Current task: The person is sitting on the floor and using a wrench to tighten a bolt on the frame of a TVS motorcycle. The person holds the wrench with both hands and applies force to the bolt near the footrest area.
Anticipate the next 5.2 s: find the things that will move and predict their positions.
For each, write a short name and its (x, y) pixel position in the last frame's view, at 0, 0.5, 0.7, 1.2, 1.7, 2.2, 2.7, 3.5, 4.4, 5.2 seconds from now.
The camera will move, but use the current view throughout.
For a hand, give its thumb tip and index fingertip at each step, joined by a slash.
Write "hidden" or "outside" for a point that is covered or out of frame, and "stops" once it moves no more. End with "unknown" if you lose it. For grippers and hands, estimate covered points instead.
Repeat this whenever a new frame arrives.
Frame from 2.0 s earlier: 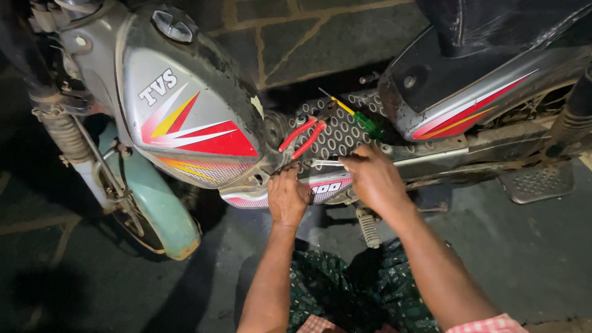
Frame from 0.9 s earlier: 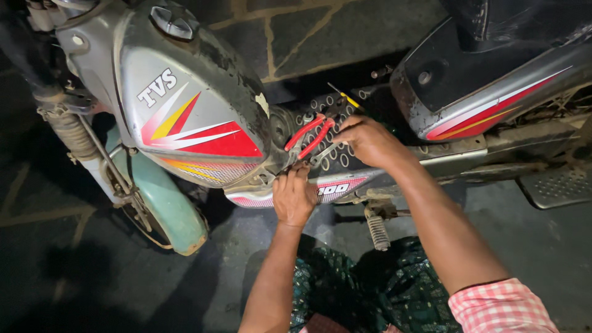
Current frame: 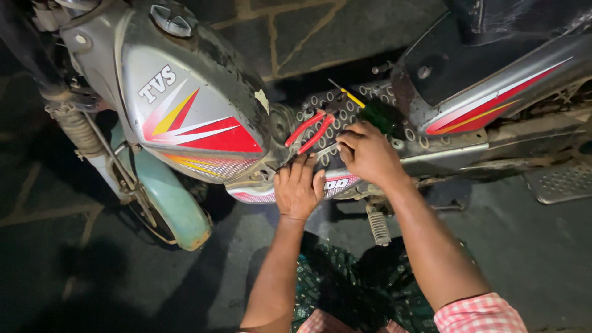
silver open-end wrench: (328, 150) (333, 153) (334, 155) (336, 160) (335, 162) (335, 163) (334, 163) (332, 167) (337, 166) (335, 146)
right hand: (340, 147)/(340, 138) (345, 157)/(344, 147) (346, 162)/(346, 152) (345, 175)/(349, 156) (343, 177)/(350, 157) (343, 180)/(350, 161) (345, 180)/(348, 163) (340, 186)/(345, 168) (354, 179)/(351, 167) (355, 143)/(346, 140)

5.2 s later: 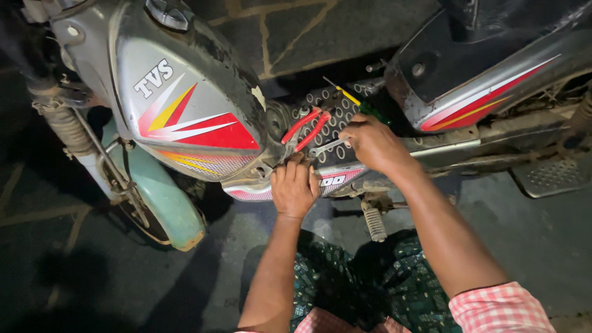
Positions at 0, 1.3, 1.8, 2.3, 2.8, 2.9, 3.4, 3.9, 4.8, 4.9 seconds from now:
left hand: (312, 169)/(307, 159) (318, 167)/(307, 151) stops
right hand: (351, 142)/(342, 138) (335, 145)/(336, 139) (336, 144)/(340, 138) (333, 141)/(342, 138) (334, 141)/(342, 137) (335, 141)/(343, 137) (334, 140)/(344, 138) (332, 142)/(347, 142) (339, 148)/(341, 142) (339, 152)/(340, 140)

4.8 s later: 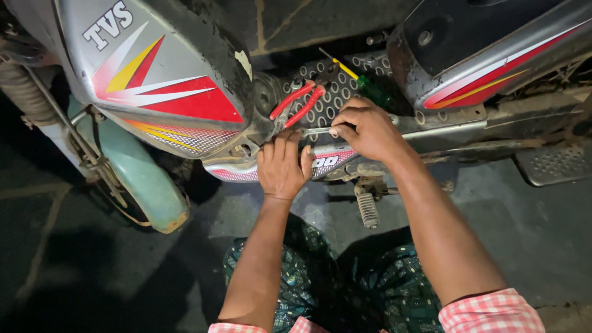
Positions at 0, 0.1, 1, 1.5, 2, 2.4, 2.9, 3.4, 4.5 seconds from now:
silver open-end wrench: (320, 131) (322, 131) (331, 125) (327, 121) (323, 122) (320, 121) (322, 125) (323, 122) (317, 127)
right hand: (333, 133)/(335, 127) (333, 137)/(334, 124) (346, 124)/(353, 122) (345, 120)/(332, 112) (339, 118)/(327, 112) (334, 117)/(323, 113) (332, 118)/(328, 111) (328, 128)/(328, 117) (328, 124)/(321, 118)

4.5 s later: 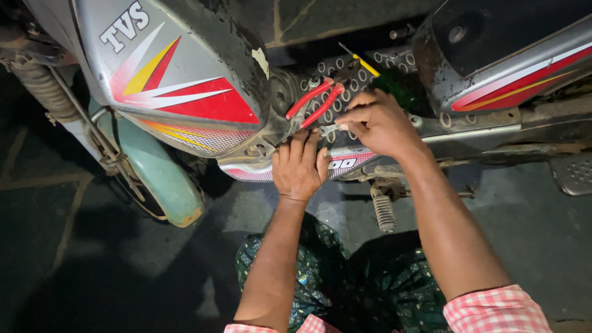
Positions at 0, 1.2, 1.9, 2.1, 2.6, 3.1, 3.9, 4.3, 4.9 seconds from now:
silver open-end wrench: (333, 128) (333, 134) (337, 135) (337, 137) (344, 136) (376, 140) (450, 133) (445, 126) (441, 133)
left hand: (325, 147)/(315, 128) (325, 149)/(316, 129) (325, 149)/(315, 132) (325, 149)/(315, 131) (324, 150)/(314, 128) (327, 153)/(319, 132) (394, 138)/(410, 124) (396, 139)/(416, 120) (414, 174)/(420, 120)
right hand: (344, 125)/(338, 119) (344, 136)/(336, 131) (342, 147)/(351, 131) (340, 146)/(351, 132) (360, 141)/(357, 134) (392, 144)/(397, 141) (477, 146)/(469, 132) (471, 135)/(464, 123) (458, 146)/(454, 132)

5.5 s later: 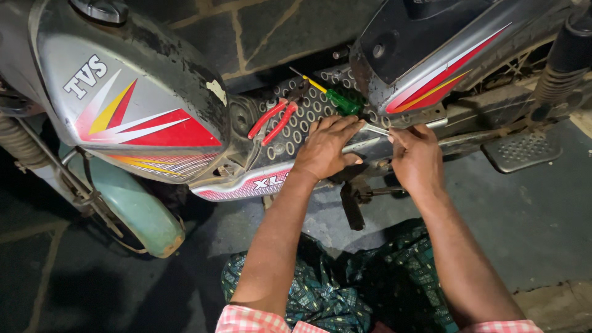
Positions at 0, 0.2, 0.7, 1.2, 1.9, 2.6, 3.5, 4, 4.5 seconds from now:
silver open-end wrench: (381, 131) (381, 131) (379, 132) (377, 136) (371, 139) (381, 134) (384, 128) (381, 132) (375, 134)
right hand: (399, 140)/(392, 127) (400, 139)/(391, 128) (397, 140)/(390, 128) (391, 147)/(387, 135) (378, 155)/(380, 142) (406, 148)/(395, 133) (405, 133)/(395, 123) (403, 142)/(390, 131) (391, 146)/(379, 133)

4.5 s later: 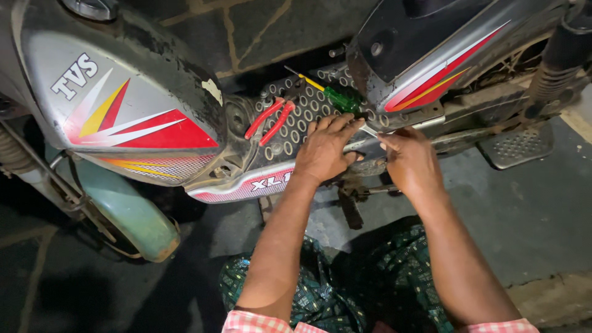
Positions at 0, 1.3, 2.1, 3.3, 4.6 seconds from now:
silver open-end wrench: (374, 133) (354, 137) (385, 130) (379, 125) (373, 130)
left hand: (357, 159)/(361, 118) (345, 163)/(355, 121) (356, 162)/(354, 117) stops
right hand: (390, 144)/(378, 132) (346, 158)/(353, 143) (404, 144)/(395, 124) (396, 133)/(387, 121) (390, 143)/(380, 128)

